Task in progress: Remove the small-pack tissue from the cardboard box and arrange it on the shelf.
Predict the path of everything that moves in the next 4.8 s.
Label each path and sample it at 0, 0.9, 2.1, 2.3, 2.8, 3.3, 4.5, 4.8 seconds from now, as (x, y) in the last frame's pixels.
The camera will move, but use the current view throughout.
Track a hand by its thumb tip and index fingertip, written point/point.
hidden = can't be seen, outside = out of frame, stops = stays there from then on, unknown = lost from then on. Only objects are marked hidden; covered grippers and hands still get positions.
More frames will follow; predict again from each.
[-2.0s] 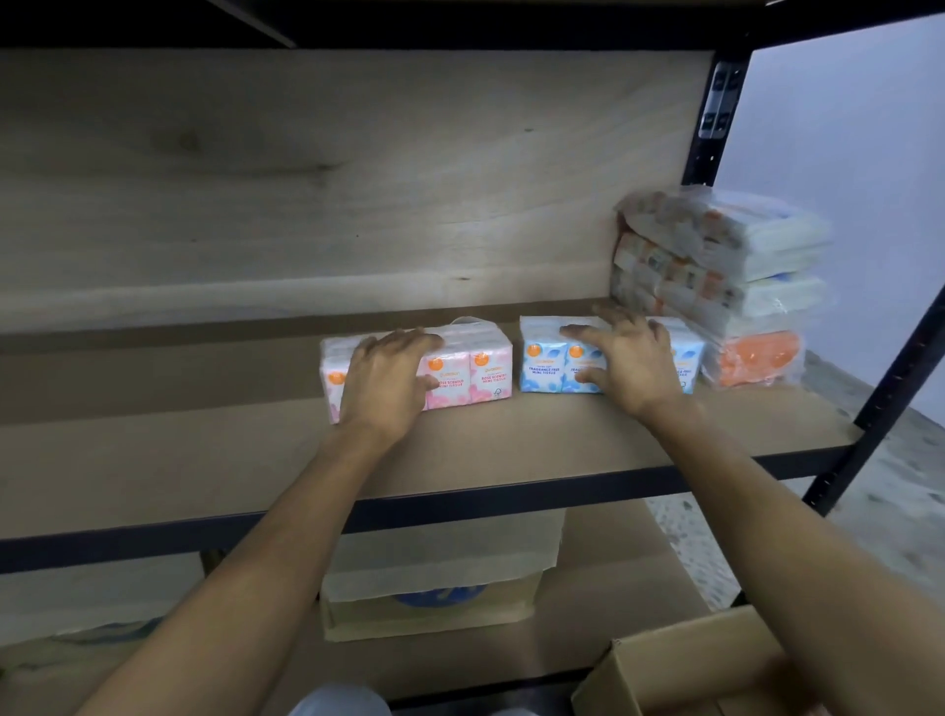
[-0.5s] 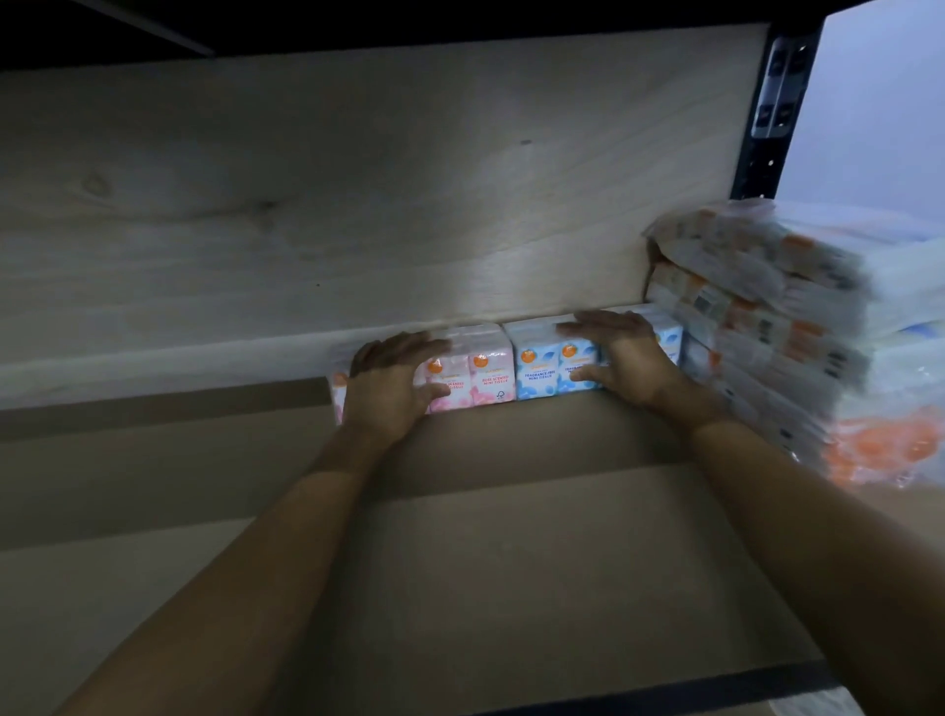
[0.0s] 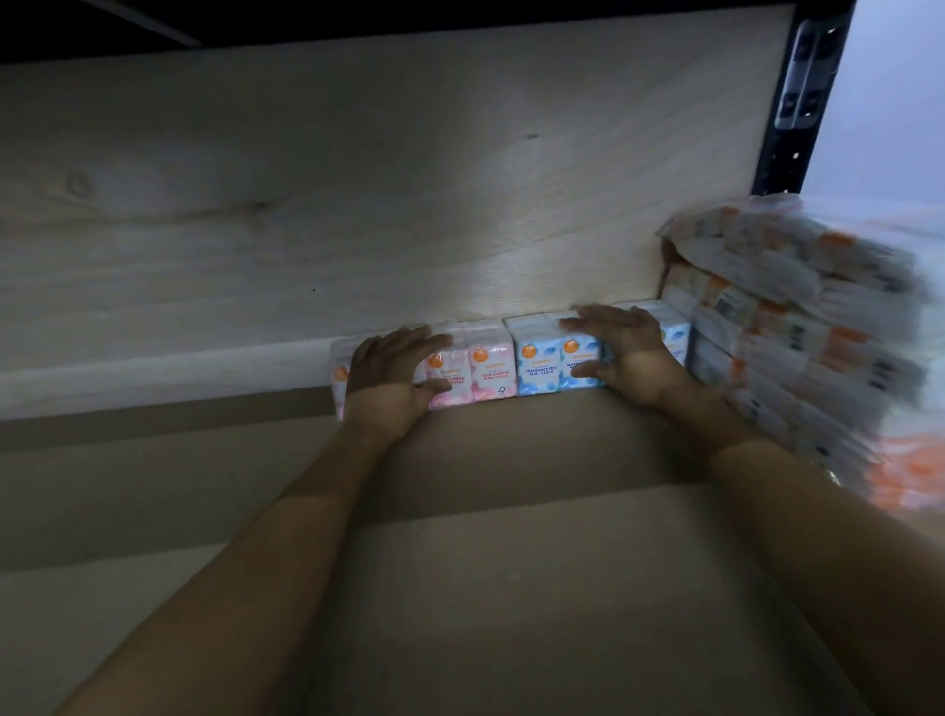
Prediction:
left hand: (445, 382)/(440, 334) (452, 381)/(444, 326) outside outside outside outside outside outside
right hand: (574, 372)/(566, 321) (574, 375)/(573, 316) outside outside outside outside outside outside

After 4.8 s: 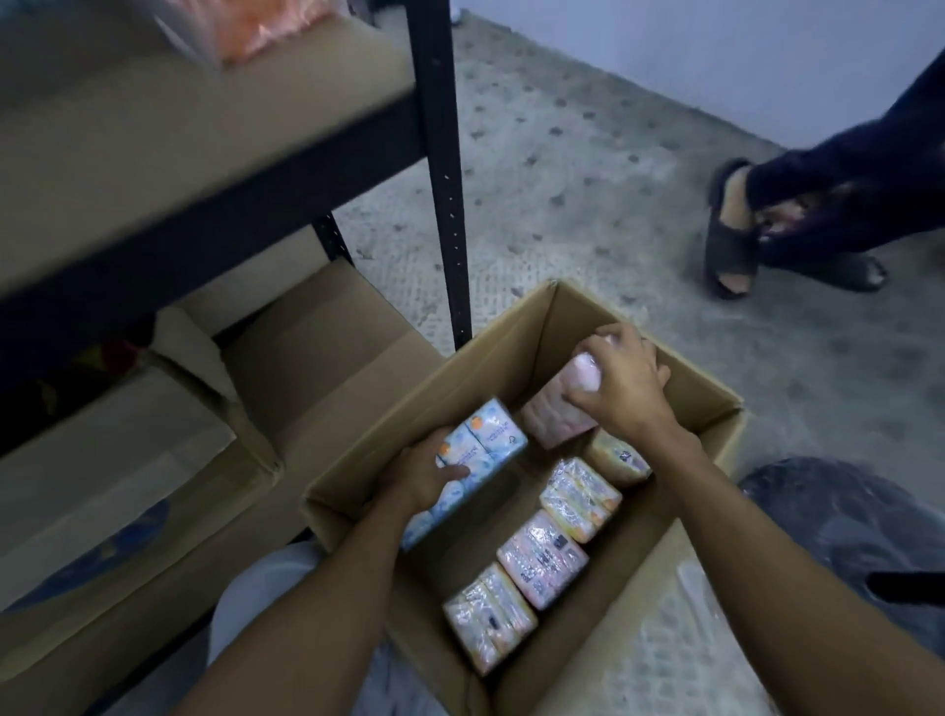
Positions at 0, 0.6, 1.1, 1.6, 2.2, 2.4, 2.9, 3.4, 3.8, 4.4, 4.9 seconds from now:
blue tissue multipack: (455, 469) (413, 479) (32, 607) hidden outside outside outside outside outside outside outside
pink tissue multipack: (569, 399) (690, 709) hidden hidden hidden hidden hidden outside outside outside outside
left hand: (473, 469)/(460, 435) (435, 484)/(426, 425) (130, 566)/(47, 375) unknown
right hand: (564, 387)/(575, 359) (620, 388)/(662, 327) unknown

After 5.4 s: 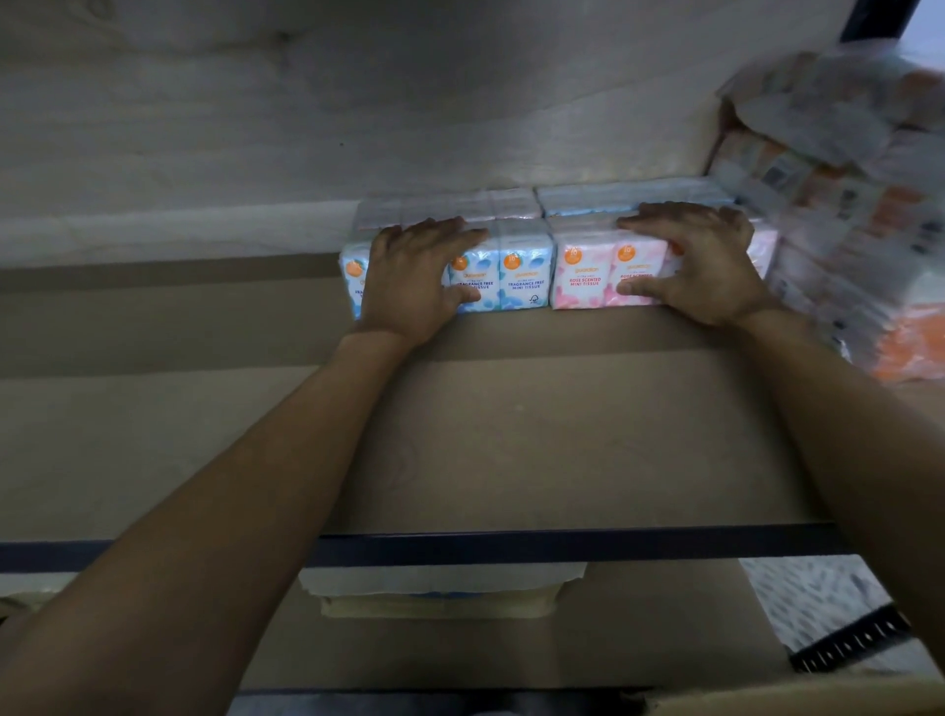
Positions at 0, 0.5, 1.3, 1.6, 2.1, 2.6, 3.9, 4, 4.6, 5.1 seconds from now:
left hand: (475, 291)/(471, 225) (475, 292)/(473, 224) (496, 312)/(491, 249) (546, 414)/(534, 332) outside outside outside outside outside outside
right hand: (616, 289)/(623, 223) (618, 289)/(622, 220) (600, 332)/(608, 282) (613, 428)/(614, 371) outside outside outside outside outside outside

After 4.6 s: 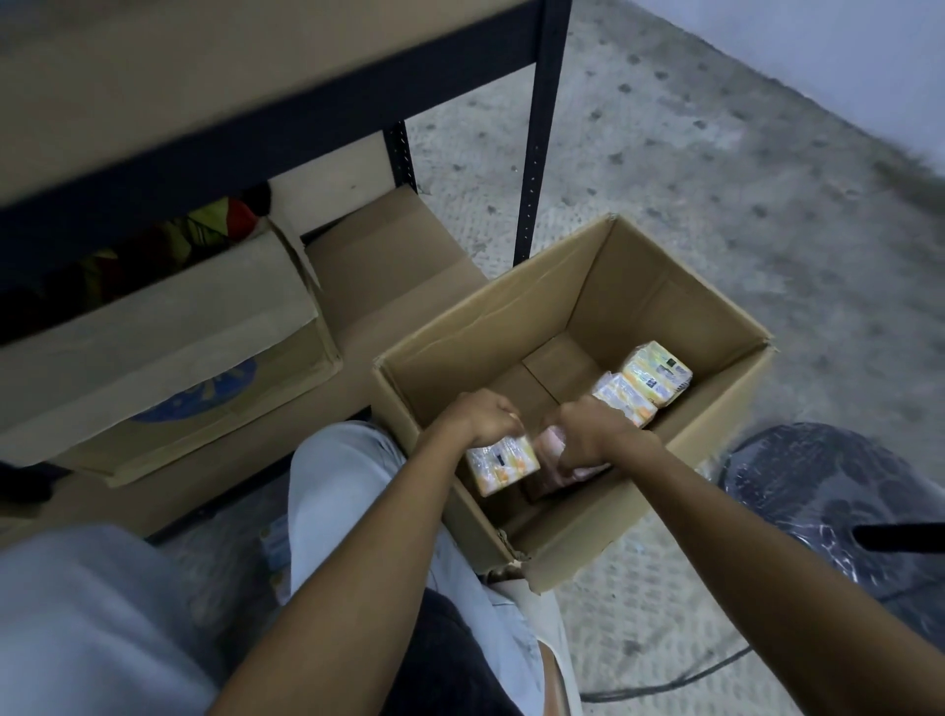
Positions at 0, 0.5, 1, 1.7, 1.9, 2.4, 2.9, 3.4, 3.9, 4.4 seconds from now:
yellow tissue multipack: (501, 461) (469, 423) (414, 378) hidden hidden outside outside outside outside outside
pink tissue multipack: (564, 455) (568, 419) (609, 372) hidden hidden outside outside outside outside outside
left hand: (523, 429)/(521, 419) (495, 378)/(498, 367) (414, 335)/(441, 283) unknown
right hand: (561, 471)/(554, 441) (573, 434)/(559, 383) (647, 379)/(637, 305) unknown

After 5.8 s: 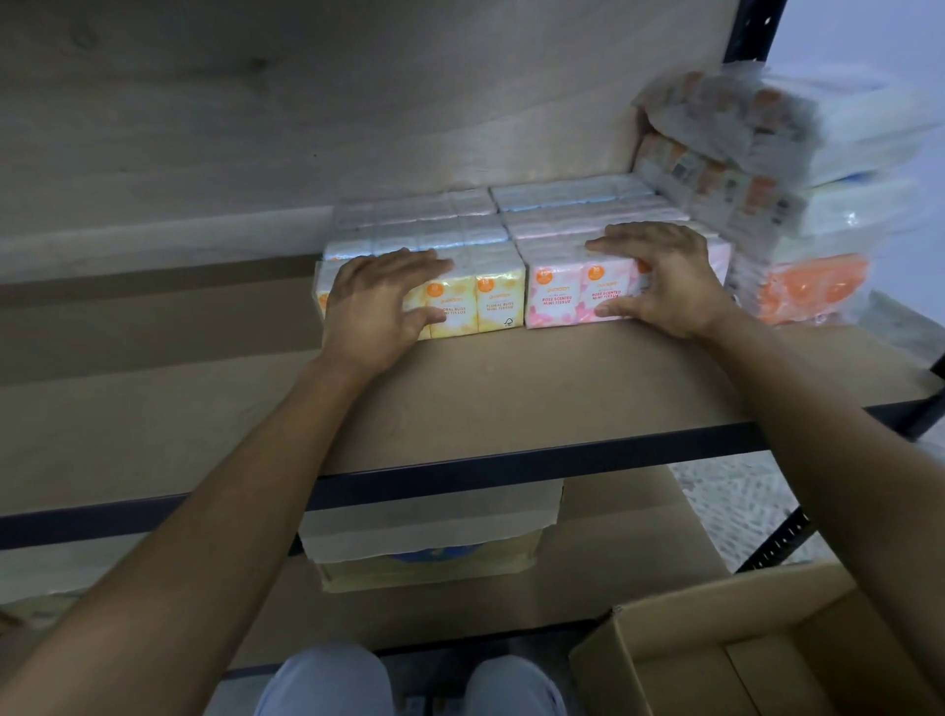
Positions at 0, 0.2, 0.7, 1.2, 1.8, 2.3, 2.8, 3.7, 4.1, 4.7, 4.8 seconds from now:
left hand: (443, 308)/(444, 257) (446, 308)/(445, 256) (450, 310)/(448, 255) (444, 310)/(442, 253) (472, 370)/(462, 307) (732, 604)/(722, 527) outside/(840, 691) outside outside outside outside
right hand: (594, 315)/(592, 245) (594, 314)/(591, 245) (592, 309)/(590, 241) (601, 309)/(600, 239) (610, 359)/(615, 305) (790, 594)/(782, 543) outside/(900, 706) outside outside outside outside

